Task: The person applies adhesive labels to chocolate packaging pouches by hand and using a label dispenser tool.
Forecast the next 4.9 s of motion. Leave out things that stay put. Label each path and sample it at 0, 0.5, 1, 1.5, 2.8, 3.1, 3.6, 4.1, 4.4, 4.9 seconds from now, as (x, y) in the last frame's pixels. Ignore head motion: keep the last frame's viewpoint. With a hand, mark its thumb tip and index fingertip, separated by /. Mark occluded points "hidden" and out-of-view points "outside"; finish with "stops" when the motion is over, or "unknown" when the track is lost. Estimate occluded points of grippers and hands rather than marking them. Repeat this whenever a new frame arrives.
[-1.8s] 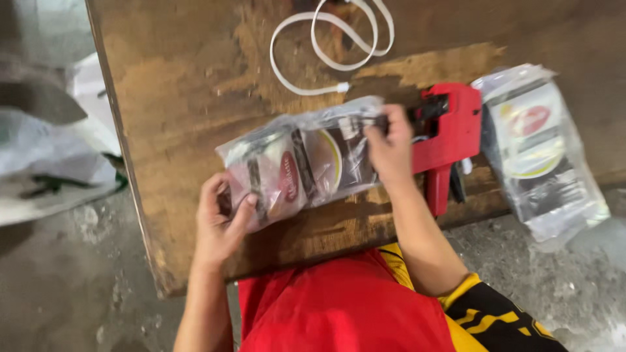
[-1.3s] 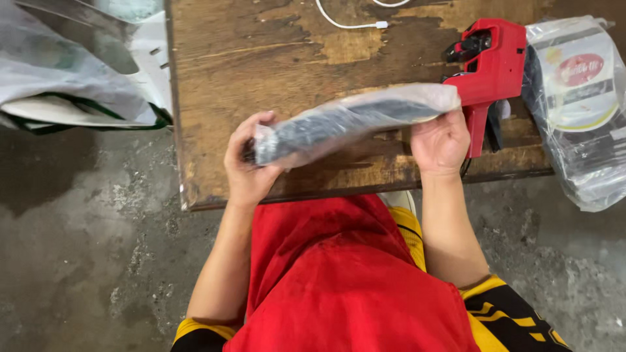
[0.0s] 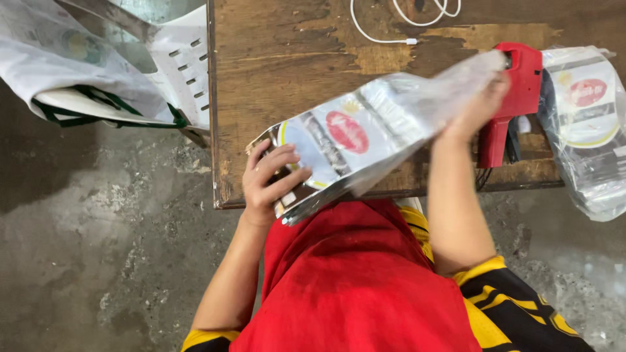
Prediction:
stack of printed foil pouches: (337, 149) (190, 231) (330, 114) (343, 160) (328, 181) (327, 183) (332, 179) stops
clear plastic bag: (430, 103) (361, 115) (347, 92) (330, 89) stops
left hand: (299, 179)/(307, 171) (178, 166)/(178, 148) (296, 121)/(286, 102) (299, 194)/(300, 176) (285, 190)/(248, 178) (291, 196)/(257, 179) (291, 201)/(289, 190) (300, 198)/(291, 162) (297, 198)/(293, 175) (295, 197)/(284, 171)
right hand: (487, 66)/(480, 65) (439, 54)/(425, 51) (420, 69)/(413, 58) (439, 140)/(425, 110) (310, 221)/(301, 156) (336, 185)/(324, 150) (348, 156)/(339, 147) (335, 181)/(320, 145) (318, 201)/(312, 145) (306, 184)/(295, 103)

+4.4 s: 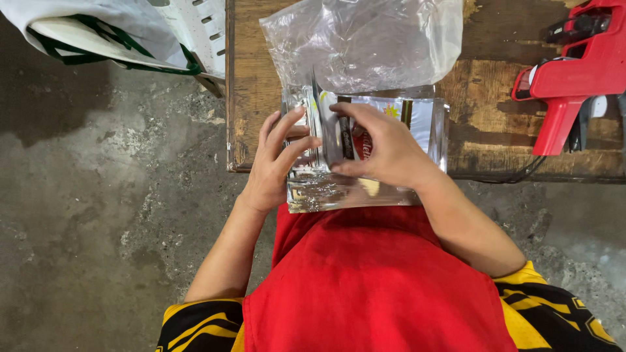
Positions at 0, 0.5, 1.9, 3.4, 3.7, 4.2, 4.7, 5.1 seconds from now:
stack of printed foil pouches: (360, 149) (359, 149) (371, 49) (394, 82) (375, 81) (386, 92) (357, 73) (339, 66)
clear plastic bag: (364, 44) (364, 44) (364, 44) (364, 44) (364, 44) (364, 44) (434, 84) (414, 85)
red label gun: (575, 73) (575, 73) (575, 73) (575, 73) (575, 73) (575, 73) (575, 73) (553, 61)
left hand: (315, 166)/(314, 140) (313, 164)/(303, 135) (330, 44)/(323, 39) (366, 44)/outside (345, 54)/outside (346, 78)/outside (323, 51)/outside (397, 144)/(401, 113)
right hand: (338, 172)/(337, 108) (327, 151)/(324, 54) (419, 32)/(402, 21) (436, 126)/(448, 101) (525, 113)/(584, 90) (459, 12)/outside (484, 112)/(500, 73) (515, 110)/(565, 89)

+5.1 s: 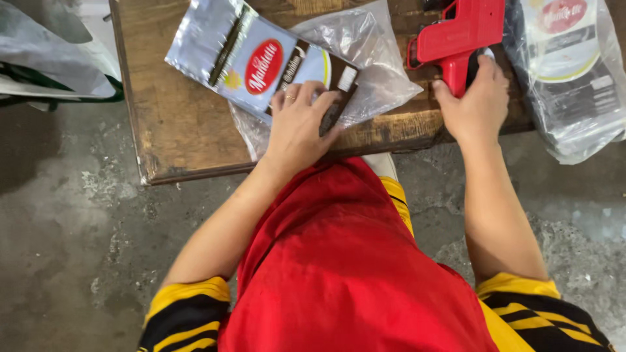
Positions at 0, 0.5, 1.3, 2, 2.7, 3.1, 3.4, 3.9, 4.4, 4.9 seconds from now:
stack of printed foil pouches: (266, 66) (251, 68) (252, 76) (251, 70) (253, 73) (251, 74) (246, 74) (251, 70) (259, 71) (263, 68)
red label gun: (460, 34) (463, 92) (391, 72) (428, 95) (396, 90) (358, 82) (414, 87) (372, 93) (441, 112) (424, 91)
left hand: (337, 131)/(334, 101) (310, 120)/(296, 102) (309, 131)/(287, 85) (288, 98)/(283, 100) (289, 93)/(279, 87) (289, 107)/(293, 96) (301, 119)/(286, 102) (289, 106)/(293, 96) (292, 98)/(285, 96) (290, 93)/(287, 97)
right hand: (442, 84)/(478, 57) (430, 164)/(416, 134) (400, 130)/(401, 107) (425, 153)/(417, 144) (408, 144)/(403, 139) (386, 128)/(395, 105) (424, 143)/(426, 141) (395, 138)/(398, 113) (441, 168)/(434, 160) (427, 148)/(423, 143)

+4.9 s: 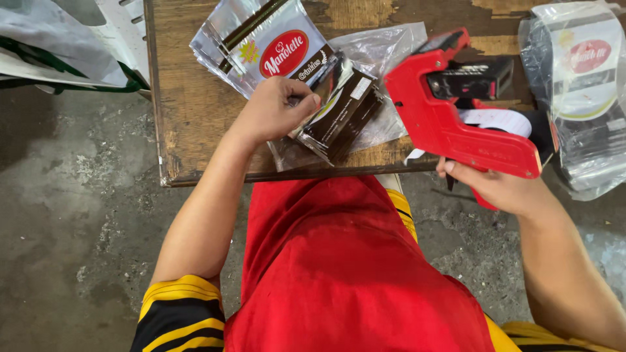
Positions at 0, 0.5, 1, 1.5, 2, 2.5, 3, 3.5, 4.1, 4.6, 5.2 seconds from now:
red label gun: (458, 112) (439, 115) (419, 95) (460, 120) (409, 102) (450, 103) (434, 116) (458, 113) (397, 97) (451, 111) (429, 99)
left hand: (315, 99)/(310, 101) (338, 128)/(323, 106) (303, 93)/(309, 67) (323, 115)/(311, 110) (332, 119)/(327, 103) (321, 105)/(312, 106) (334, 131)/(321, 108) (319, 103)/(297, 107) (310, 102)/(318, 93) (318, 106)/(309, 106) (306, 107)/(311, 82)
right hand: (448, 167)/(444, 162) (454, 163)/(453, 152) (423, 148)/(422, 125) (454, 175)/(450, 160) (427, 147)/(431, 124) (447, 158)/(442, 150) (443, 167)/(444, 153) (449, 167)/(441, 159) (416, 141)/(420, 120) (447, 163)/(444, 154) (425, 154)/(425, 138)

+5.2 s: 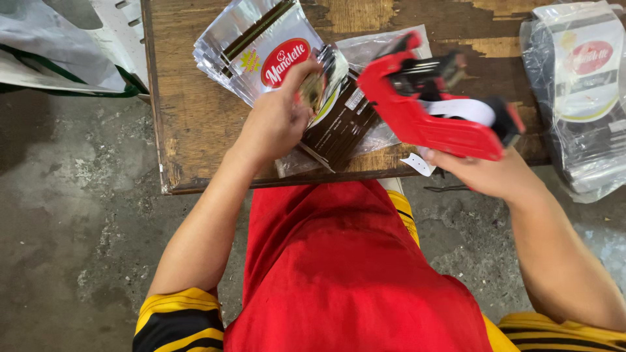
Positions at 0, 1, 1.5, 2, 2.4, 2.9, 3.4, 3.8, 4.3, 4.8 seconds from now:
red label gun: (432, 103) (440, 101) (445, 118) (410, 110) (459, 128) (406, 117) (469, 133) (454, 129) (430, 130) (438, 122)
left hand: (308, 112)/(313, 88) (312, 105)/(311, 92) (335, 142)/(320, 117) (317, 118)/(331, 101) (334, 139)/(323, 117) (318, 115)/(333, 98) (325, 120)/(315, 118) (326, 112)/(319, 108) (339, 152)/(329, 128) (325, 113)/(316, 104)
right hand: (428, 158)/(428, 142) (437, 159)/(437, 144) (460, 171)/(458, 154) (424, 158)/(427, 138) (457, 182)/(453, 171) (422, 168)/(426, 146) (458, 185)/(454, 179) (452, 180)/(448, 176) (444, 178)/(453, 152) (433, 171)/(434, 155)

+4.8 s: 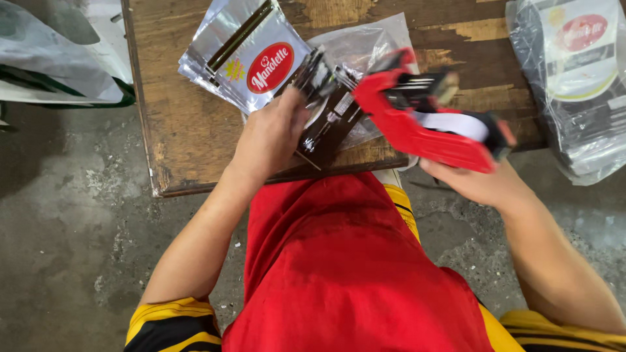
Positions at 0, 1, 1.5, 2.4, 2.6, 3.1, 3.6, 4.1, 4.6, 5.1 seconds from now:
red label gun: (425, 115) (439, 124) (431, 115) (437, 118) (431, 115) (429, 126) (393, 121) (478, 115) (426, 116) (427, 117)
left hand: (309, 115)/(299, 106) (301, 103)/(289, 109) (307, 110)/(293, 112) (310, 112)/(291, 120) (305, 112)/(293, 108) (326, 150)/(314, 128) (312, 125)/(320, 114) (318, 126)/(312, 115) (314, 120)/(299, 119) (317, 126)/(303, 123)
right hand: (424, 166)/(424, 149) (437, 175)/(436, 163) (430, 167)/(429, 154) (437, 170)/(434, 160) (429, 167)/(428, 151) (438, 178)/(439, 151) (414, 165)/(419, 137) (458, 172)/(452, 165) (426, 169)/(428, 158) (426, 170)/(425, 154)

